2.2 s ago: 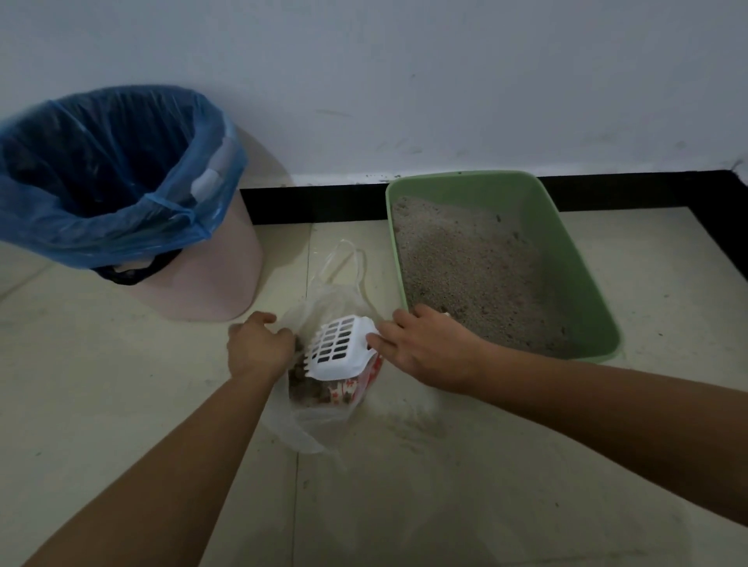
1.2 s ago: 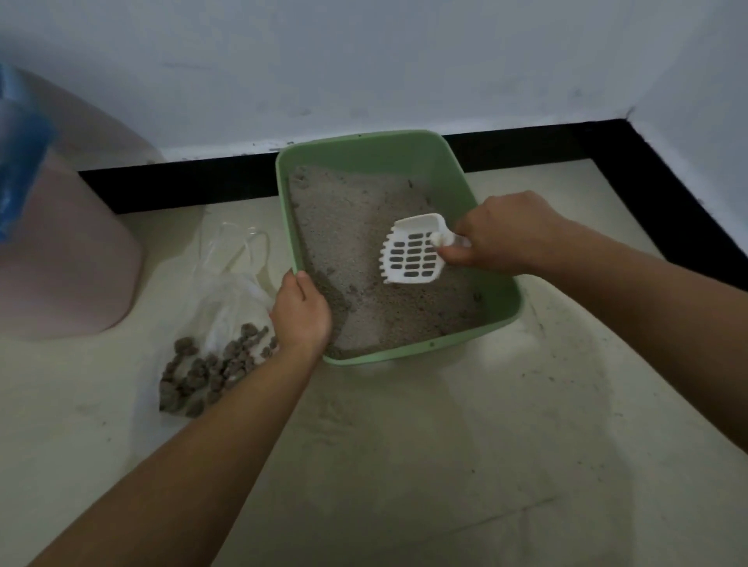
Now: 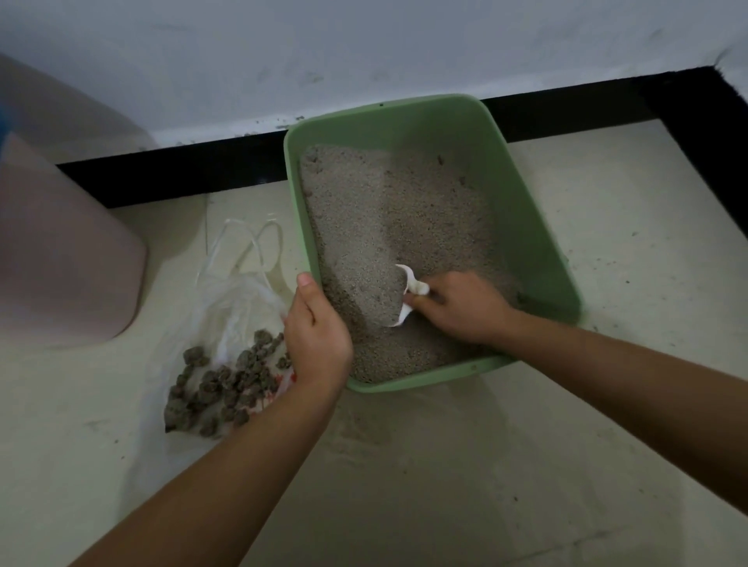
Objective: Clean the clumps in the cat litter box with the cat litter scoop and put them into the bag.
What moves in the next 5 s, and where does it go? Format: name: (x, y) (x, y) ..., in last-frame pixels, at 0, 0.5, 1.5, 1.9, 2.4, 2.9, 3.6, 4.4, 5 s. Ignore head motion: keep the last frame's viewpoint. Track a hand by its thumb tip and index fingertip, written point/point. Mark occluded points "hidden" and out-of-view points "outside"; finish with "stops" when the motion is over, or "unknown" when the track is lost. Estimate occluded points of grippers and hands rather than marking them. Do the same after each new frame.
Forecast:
white slotted litter scoop: (409, 293) (363, 256) (473, 292) (524, 293) (525, 290) (513, 293) (219, 322) (394, 170) (336, 144)
translucent plastic bag with red print: (220, 374) (220, 374) (220, 374) (220, 374) (220, 374) (220, 374) (240, 382) (237, 376) (254, 388)
left hand: (302, 276)/(303, 271) (302, 274)/(304, 272) (303, 273)/(308, 271) (310, 274)/(329, 295) (308, 275)/(316, 282) (307, 281)/(313, 304) (174, 294)/(167, 264) (248, 157)/(269, 191) (279, 161)/(305, 169)
right hand: (405, 292)/(430, 311) (370, 251)/(381, 284) (518, 315)/(521, 325) (548, 333)/(573, 376) (552, 328)/(561, 354) (549, 321)/(542, 326) (289, 327)/(299, 333) (427, 176)/(446, 161) (377, 135)/(375, 121)

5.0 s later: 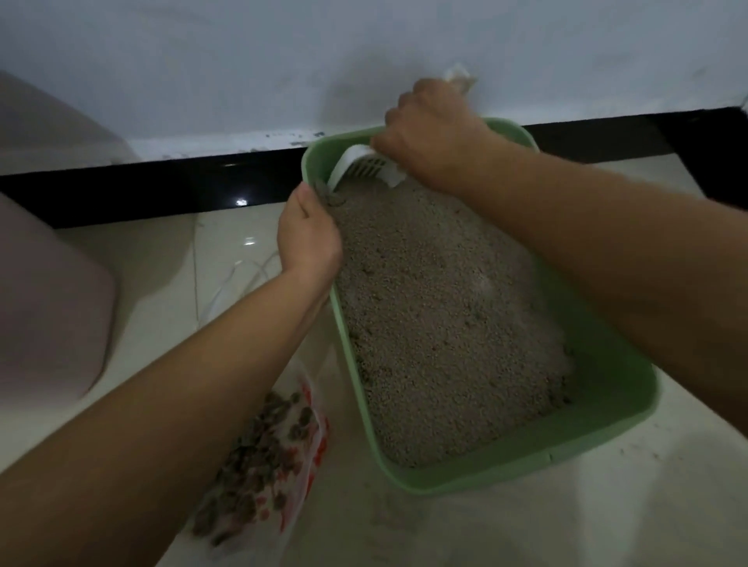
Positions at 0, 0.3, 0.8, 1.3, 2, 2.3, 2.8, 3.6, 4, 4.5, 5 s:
white slotted litter scoop: (367, 168) (381, 209) (494, 251) (394, 262) (373, 201) (427, 209) (446, 343) (440, 332) (366, 345) (271, 429) (410, 248)
translucent plastic bag with red print: (263, 462) (263, 462) (263, 462) (263, 462) (263, 462) (263, 462) (263, 462) (263, 462) (263, 462) (221, 479) (233, 477)
left hand: (300, 187)/(328, 196) (300, 186)/(327, 189) (303, 185)/(314, 184) (304, 186)/(318, 180) (302, 187)/(312, 182) (303, 185)/(324, 186) (329, 275)/(328, 260) (308, 257)/(337, 271) (251, 279)/(224, 219) (205, 275)/(202, 261) (236, 218)/(259, 234)
right hand: (416, 161)/(416, 146) (441, 220)/(413, 199) (529, 275)/(546, 251) (417, 260)/(424, 249) (385, 240)/(412, 244) (438, 262)/(464, 258) (483, 387)/(499, 380) (475, 383)/(490, 394) (408, 409)/(420, 377) (336, 471)/(323, 454) (438, 288)/(434, 314)

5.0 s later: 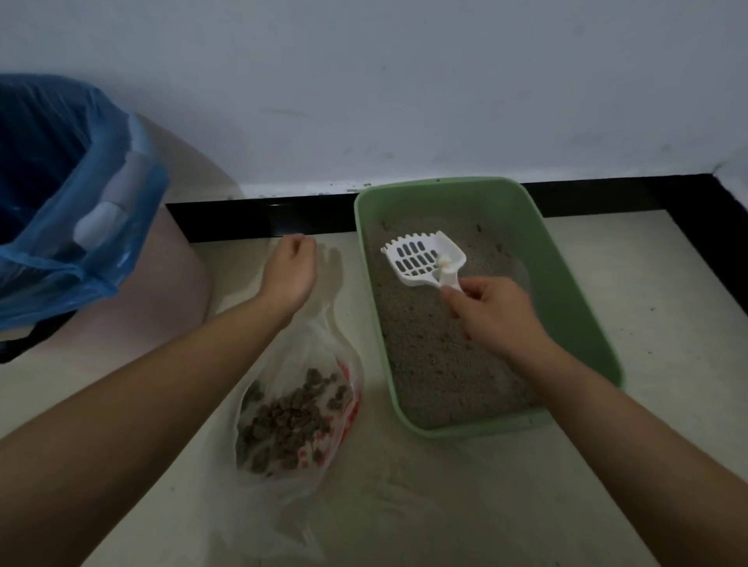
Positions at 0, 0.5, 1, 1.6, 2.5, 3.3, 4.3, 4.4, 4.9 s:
white slotted litter scoop: (425, 258) (411, 234) (405, 243) (432, 250) (416, 255) (451, 288) (447, 299) (451, 276) (423, 249)
translucent plastic bag with red print: (290, 419) (308, 421) (308, 421) (308, 421) (308, 421) (308, 421) (290, 418) (290, 418) (311, 423)
left hand: (309, 237)/(321, 249) (360, 240)/(375, 256) (360, 241)/(374, 261) (356, 239)/(376, 259) (357, 241)/(375, 257) (366, 264)/(381, 277) (328, 309)/(329, 285) (333, 304)/(338, 292) (363, 260)/(367, 279)
right hand: (444, 286)/(441, 305) (428, 239)/(438, 240) (428, 254)/(429, 265) (469, 284)/(458, 267) (430, 262)/(434, 275) (494, 331)/(483, 326) (480, 333)/(471, 341) (480, 308)/(472, 320) (438, 246)/(454, 263)

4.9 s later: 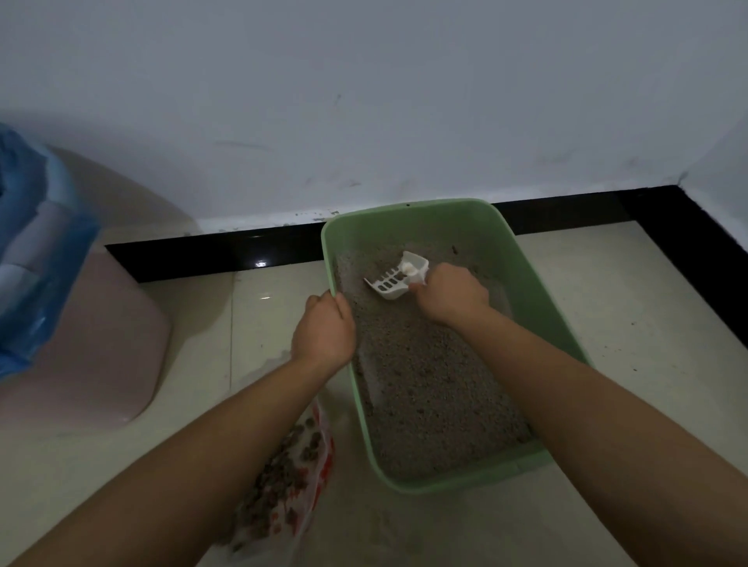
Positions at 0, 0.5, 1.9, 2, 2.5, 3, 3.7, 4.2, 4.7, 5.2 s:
white slotted litter scoop: (397, 277) (377, 257) (323, 390) (293, 421) (410, 325) (436, 394) (411, 422) (473, 364) (535, 385) (476, 360)
translucent plastic bag with red print: (283, 482) (283, 482) (246, 496) (245, 500) (264, 519) stops
left hand: (333, 293)/(340, 313) (334, 289)/(342, 314) (271, 311)/(273, 288) (272, 313)/(270, 290) (278, 296)/(273, 282) (352, 333)/(341, 330) (351, 336)/(343, 336) (351, 339)/(343, 344) (351, 339)/(346, 340) (349, 338)/(342, 330)
right hand: (413, 273)/(430, 290) (405, 289)/(409, 309) (371, 467)/(357, 413) (373, 514)/(352, 460) (472, 364)/(462, 343) (484, 375)/(464, 371) (449, 415)/(462, 428) (518, 369)/(540, 370) (561, 365)/(589, 363) (505, 360)/(517, 348)

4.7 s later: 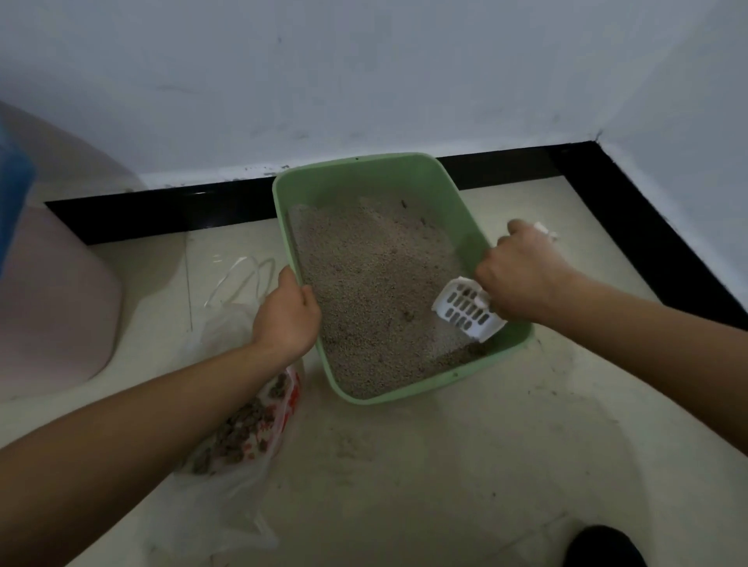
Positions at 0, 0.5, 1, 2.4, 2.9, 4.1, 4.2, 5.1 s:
white slotted litter scoop: (469, 309) (421, 295) (388, 328) (380, 341) (395, 295) (374, 333) (374, 331) (272, 336)
translucent plastic bag with red print: (240, 430) (240, 430) (240, 430) (240, 430) (240, 430) (240, 430) (240, 430) (220, 417)
left hand: (307, 283)/(303, 285) (305, 282)/(298, 276) (307, 279)/(301, 267) (303, 275)/(307, 259) (291, 280)/(313, 286) (293, 282)/(313, 292) (293, 282)/(313, 294) (222, 280)/(220, 271)
right hand: (489, 290)/(509, 284) (445, 293)/(455, 282) (396, 330)/(414, 330) (395, 338)/(405, 337) (431, 308)/(426, 315) (406, 332)/(406, 328) (405, 332)/(404, 328) (306, 332)/(303, 307)

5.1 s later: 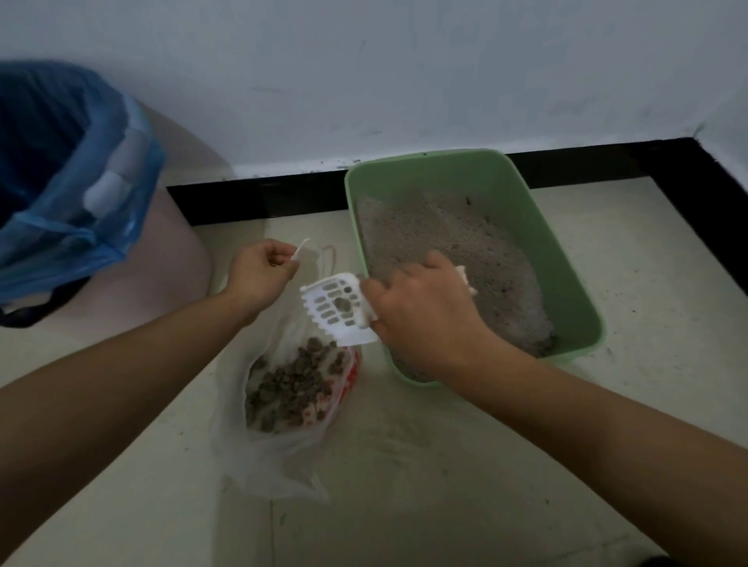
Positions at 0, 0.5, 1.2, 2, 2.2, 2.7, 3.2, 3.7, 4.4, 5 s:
white slotted litter scoop: (341, 310) (424, 247) (501, 323) (442, 303) (430, 304) (444, 273) (431, 324) (434, 328) (459, 265) (473, 320)
translucent plastic bag with red print: (290, 380) (293, 381) (306, 389) stops
left hand: (297, 260)/(296, 252) (311, 248)/(305, 226) (374, 267)/(371, 272) (371, 265)/(382, 259) (370, 266)/(382, 254) (360, 265)/(383, 267) (364, 271)/(384, 266) (364, 276)/(386, 271) (362, 259)/(370, 272) (375, 265)/(372, 265)
right hand: (372, 309)/(370, 286) (452, 238)/(462, 230) (520, 301)/(538, 295) (445, 304)/(447, 297) (448, 310)/(445, 292) (480, 290)/(478, 273) (468, 325)/(462, 306) (470, 329)/(463, 309) (489, 274)/(490, 265) (497, 283)/(536, 306)

